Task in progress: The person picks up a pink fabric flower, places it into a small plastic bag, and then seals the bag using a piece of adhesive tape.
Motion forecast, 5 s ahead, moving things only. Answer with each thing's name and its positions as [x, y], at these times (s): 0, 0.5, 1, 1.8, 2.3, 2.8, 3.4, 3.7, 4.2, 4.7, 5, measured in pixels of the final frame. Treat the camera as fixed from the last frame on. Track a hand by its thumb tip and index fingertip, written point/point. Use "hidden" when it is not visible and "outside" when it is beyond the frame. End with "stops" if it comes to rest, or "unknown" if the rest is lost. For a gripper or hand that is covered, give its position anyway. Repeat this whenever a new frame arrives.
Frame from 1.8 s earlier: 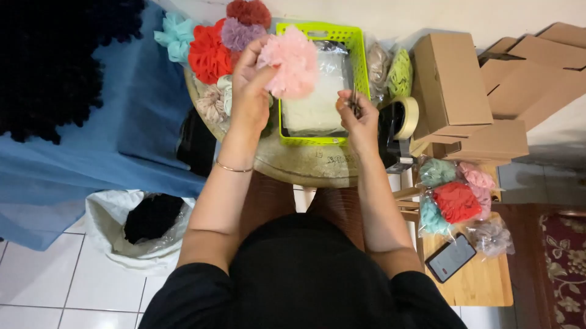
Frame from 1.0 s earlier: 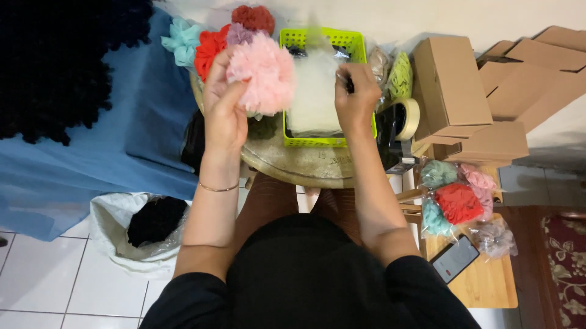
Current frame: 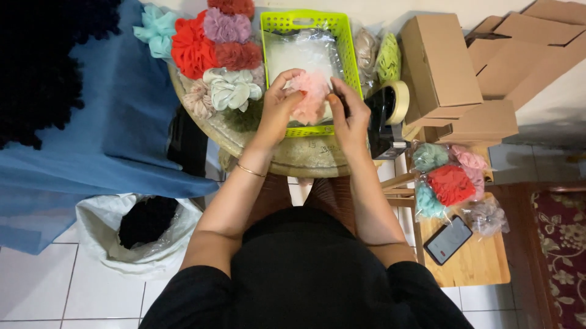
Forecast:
pink fabric flower: [309, 96] [307, 97] [308, 95] [308, 98] [307, 101] [313, 98] [313, 74] [314, 66] [318, 68] stops
small clear plastic bag: [309, 91] [308, 91] [309, 91] [309, 93] [309, 96] [313, 94] [315, 71] [316, 62] [319, 62] stops
small black thread snips: [340, 99] [335, 98] [340, 100] [337, 103] [340, 97] [344, 99] [346, 88] [344, 90] [346, 94] [348, 88] [344, 84]
left hand: [302, 92]/[301, 70] [303, 90]/[302, 71] [302, 89]/[302, 69] [299, 93]/[301, 75] [296, 96]/[301, 78] [309, 99]/[309, 76] [312, 78]/[312, 57] [302, 81]/[301, 37] [304, 88]/[309, 43] [322, 96]/[303, 39] [318, 81]/[293, 32]
right hand: [333, 96]/[333, 78] [327, 92]/[325, 77] [331, 95]/[332, 81] [330, 96]/[326, 85] [333, 89]/[331, 77] [337, 91]/[335, 80] [344, 84]/[340, 73] [348, 78]/[342, 70] [350, 78]/[342, 69] [329, 86]/[338, 72] [329, 86]/[335, 73]

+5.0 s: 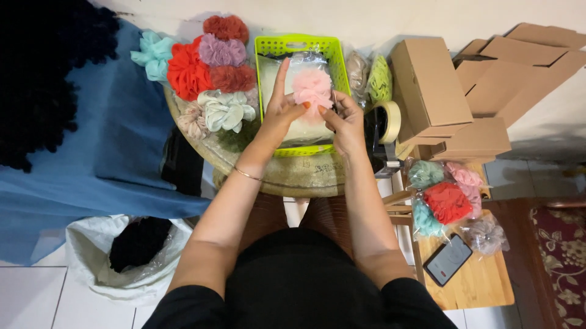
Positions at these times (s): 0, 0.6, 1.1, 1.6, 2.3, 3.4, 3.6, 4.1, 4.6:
pink fabric flower: [312, 90] [315, 96] [316, 91] [306, 94] [310, 103] [309, 97] [307, 93] [307, 89] [305, 88]
small clear plastic bag: [312, 82] [314, 87] [315, 84] [307, 87] [311, 94] [310, 89] [308, 87] [306, 84] [305, 83]
small black thread snips: [335, 106] [346, 111] [337, 111] [334, 104] [336, 108] [336, 102] [336, 106] [309, 104] [305, 103]
left hand: [308, 104]/[283, 57] [310, 113]/[307, 66] [310, 111]/[296, 67] [305, 100]/[283, 57] [308, 99]/[290, 59] [297, 108]/[291, 64] [300, 109]/[292, 64] [301, 111]/[295, 67] [298, 113]/[299, 67]
right hand: [320, 107]/[326, 95] [322, 104]/[331, 91] [313, 111]/[318, 103] [338, 104]/[332, 88] [335, 104]/[332, 91] [337, 104]/[336, 91] [331, 106]/[333, 92] [313, 107]/[314, 99] [312, 108]/[310, 97]

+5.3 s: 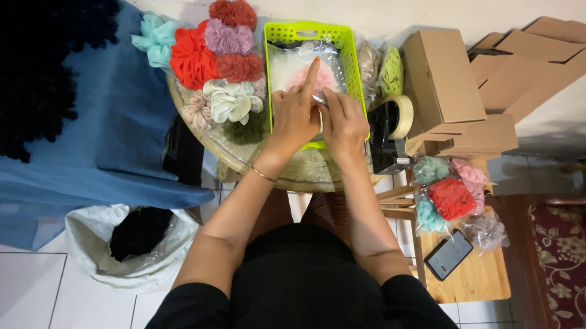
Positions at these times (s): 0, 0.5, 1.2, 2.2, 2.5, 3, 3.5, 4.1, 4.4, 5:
pink fabric flower: [317, 80] [312, 84] [309, 82] [309, 92] [312, 91] [313, 97] [311, 92] [318, 100] stops
small clear plastic bag: [319, 74] [318, 78] [314, 76] [316, 87] [317, 88] [317, 91] [318, 89] [320, 99] [323, 101] [324, 103]
small black thread snips: [320, 101] [351, 101] [337, 102] [350, 101] [355, 103] [356, 102] [357, 107] [353, 104] [355, 103] [363, 105]
left hand: [309, 106]/[319, 62] [310, 109]/[316, 61] [314, 106]/[313, 60] [313, 91]/[301, 63] [327, 101]/[304, 61] [320, 101]/[308, 72] [305, 87]/[299, 66] [306, 85]/[303, 62] [310, 91]/[307, 60] [311, 94]/[307, 66]
right hand: [324, 103]/[326, 91] [347, 96]/[350, 83] [330, 101]/[331, 95] [354, 91]/[350, 85] [351, 93]/[346, 88] [351, 94]/[347, 88] [347, 100]/[343, 90] [345, 101]/[343, 85] [348, 98]/[346, 84] [360, 97]/[355, 88]

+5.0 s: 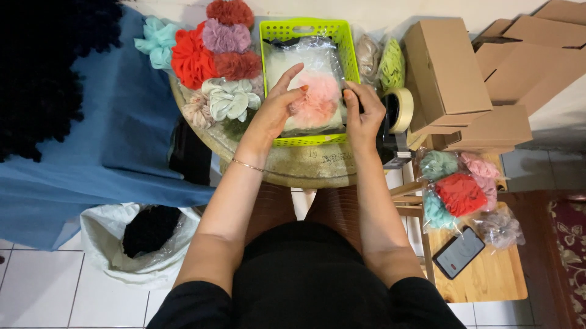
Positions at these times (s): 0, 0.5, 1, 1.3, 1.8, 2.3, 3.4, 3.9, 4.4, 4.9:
pink fabric flower: [314, 100] [312, 92] [311, 90] [310, 90] [309, 89] stops
small clear plastic bag: [317, 99] [312, 93] [311, 93] [310, 92] stops
small black thread snips: [354, 99] [336, 103] [340, 100] [330, 105] [330, 102] [339, 102] [327, 90] [341, 94] [336, 99] [323, 95]
right hand: [350, 91]/[346, 82] [326, 102]/[327, 87] [333, 93]/[332, 84] [321, 102]/[322, 89] [320, 100]/[322, 87] [330, 95]/[328, 86] [316, 86]/[320, 73] [331, 89]/[334, 76] [325, 91]/[322, 82] [318, 92]/[317, 80]

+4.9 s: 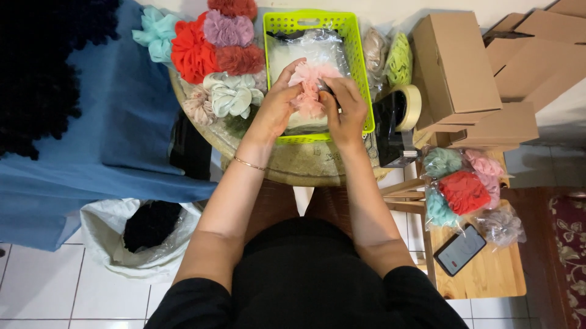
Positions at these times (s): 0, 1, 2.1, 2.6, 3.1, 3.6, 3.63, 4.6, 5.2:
small black thread snips: [331, 94] [350, 96] [336, 95] [350, 94] [350, 96] [334, 109] [335, 108] [343, 100] [347, 94]
left hand: [304, 85]/[306, 58] [295, 80]/[294, 56] [292, 80]/[291, 51] [298, 83]/[299, 52] [313, 95]/[306, 53] [310, 80]/[307, 56] [311, 81]/[306, 56] [311, 84]/[303, 57] [314, 86]/[306, 59]
right hand: [326, 91]/[325, 78] [340, 88]/[342, 77] [330, 90]/[327, 82] [341, 85]/[345, 71] [344, 89]/[343, 75] [317, 105]/[315, 92] [321, 104]/[319, 90] [331, 96]/[330, 83] [340, 87]/[336, 81]

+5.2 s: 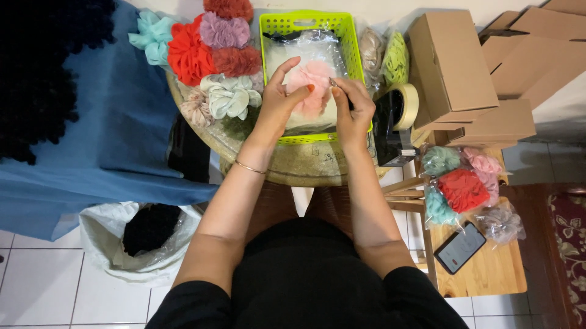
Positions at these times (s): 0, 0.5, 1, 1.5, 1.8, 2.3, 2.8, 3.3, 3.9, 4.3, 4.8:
small black thread snips: [343, 94] [336, 95] [326, 108] [331, 102] [331, 100] [332, 99] [329, 97] [340, 96] [335, 101] [341, 97] [329, 107]
left hand: [311, 87]/[302, 59] [312, 93]/[304, 60] [308, 80]/[300, 57] [309, 89]/[296, 55] [308, 90]/[298, 54] [311, 93]/[299, 56] [309, 93]/[303, 57] [311, 94]/[308, 64] [308, 92]/[303, 68] [310, 94]/[305, 60] [305, 85]/[302, 71]
right hand: [337, 88]/[332, 81] [331, 89]/[327, 83] [311, 108]/[308, 91] [319, 98]/[313, 85] [320, 94]/[316, 84] [318, 92]/[315, 84] [320, 91]/[316, 82] [329, 91]/[326, 80] [321, 96]/[316, 85] [333, 93]/[330, 80] [314, 103]/[310, 91]

